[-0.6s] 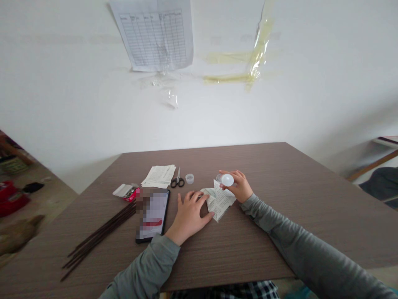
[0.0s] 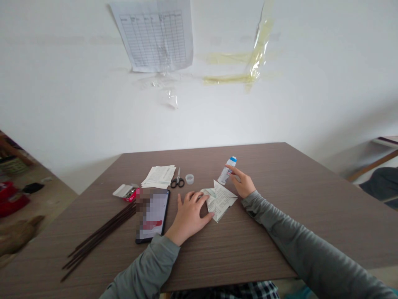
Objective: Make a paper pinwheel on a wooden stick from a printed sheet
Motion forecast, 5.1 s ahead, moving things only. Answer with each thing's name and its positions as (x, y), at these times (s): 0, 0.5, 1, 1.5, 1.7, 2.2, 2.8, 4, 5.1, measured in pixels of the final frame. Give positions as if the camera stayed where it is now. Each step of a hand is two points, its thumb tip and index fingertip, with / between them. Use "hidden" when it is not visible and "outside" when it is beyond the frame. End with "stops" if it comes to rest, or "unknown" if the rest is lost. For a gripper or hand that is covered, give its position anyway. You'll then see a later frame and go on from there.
white glue bottle with blue top: (227, 171) (228, 171) (229, 171) (229, 171) (228, 171) (223, 168) (198, 168) stops
folded paper pinwheel: (218, 199) (218, 199) (218, 200) (218, 200) (218, 200) (214, 198) (209, 199) (211, 198) (213, 197)
left hand: (210, 214)/(210, 199) (209, 214)/(210, 198) (209, 213)/(211, 198) (209, 214)/(211, 198) (208, 213)/(211, 198) (203, 213)/(206, 197) (197, 211)/(201, 196) (200, 210)/(204, 196) (208, 210)/(208, 196)
right hand: (228, 175)/(223, 167) (231, 176)/(221, 172) (233, 176)/(227, 176) (225, 176)/(229, 166) (226, 176)/(228, 168) (220, 173)/(222, 165) (197, 173)/(197, 164) (213, 185)/(209, 176) (215, 212)/(214, 205)

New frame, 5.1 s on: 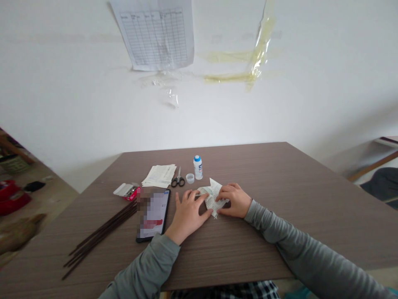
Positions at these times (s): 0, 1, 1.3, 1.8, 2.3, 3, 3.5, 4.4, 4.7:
right hand: (216, 211)/(214, 204) (218, 203)/(216, 205) (217, 199)/(217, 203) (217, 197)/(215, 197) (215, 199)/(213, 200) stops

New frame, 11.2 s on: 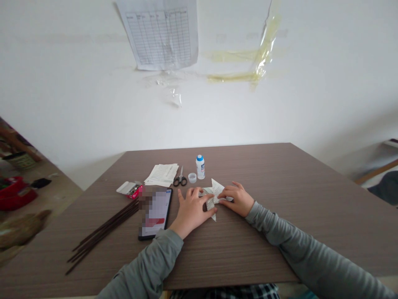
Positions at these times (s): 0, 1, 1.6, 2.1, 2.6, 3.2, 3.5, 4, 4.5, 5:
left hand: (212, 210)/(213, 197) (212, 209)/(213, 195) (212, 209)/(213, 198) (206, 207)/(209, 192) (198, 201)/(207, 188) (201, 201)/(207, 191) (205, 202)/(210, 192) (211, 207)/(214, 198) stops

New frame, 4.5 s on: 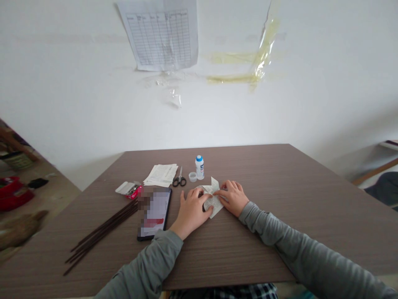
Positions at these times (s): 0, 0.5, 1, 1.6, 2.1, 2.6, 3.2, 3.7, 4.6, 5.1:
white glue bottle with blue top: (200, 168) (200, 168) (200, 168) (200, 168) (200, 168) (198, 167) (199, 167) (218, 174) (228, 179) (220, 182)
left hand: (209, 208)/(212, 198) (209, 208)/(212, 198) (209, 207)/(212, 194) (208, 208)/(209, 198) (201, 210)/(204, 196) (196, 210)/(200, 196) (196, 210)/(200, 196) (199, 209)/(203, 195) (206, 211)/(210, 196) (209, 212)/(211, 198)
right hand: (218, 195)/(211, 195) (217, 197)/(213, 196) (218, 197)/(212, 195) (219, 197)/(211, 193) (221, 194)/(212, 191) (210, 173)/(194, 168) (210, 172)/(192, 167) (222, 174)/(208, 172) (220, 183)/(218, 176) (213, 187)/(217, 186)

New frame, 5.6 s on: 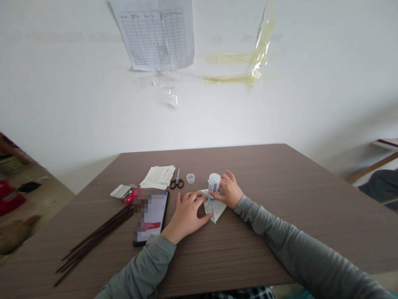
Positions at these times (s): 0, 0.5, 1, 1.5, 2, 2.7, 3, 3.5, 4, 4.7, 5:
white glue bottle with blue top: (214, 186) (213, 186) (213, 186) (226, 175) (229, 174) (225, 171) (222, 174) (221, 174) (215, 169) (197, 167) (197, 167)
folded paper pinwheel: (215, 205) (215, 206) (215, 206) (215, 202) (215, 203) (215, 203) (215, 202) (214, 202) (211, 202) (207, 202) (207, 202)
left hand: (210, 216)/(210, 201) (209, 216)/(209, 201) (208, 215)/(209, 201) (207, 215)/(209, 202) (207, 216)/(210, 202) (207, 216)/(210, 200) (207, 216)/(210, 200) (206, 216)/(209, 199) (202, 214)/(205, 199) (197, 213)/(201, 198) (196, 214)/(200, 197)
right hand: (209, 192)/(212, 191) (208, 191)/(213, 192) (208, 191)/(212, 191) (216, 178)/(219, 179) (222, 178)/(221, 165) (223, 175)/(219, 172) (221, 180)/(224, 181) (219, 179)/(224, 171) (211, 174)/(214, 167) (195, 172)/(197, 166) (196, 173)/(197, 165)

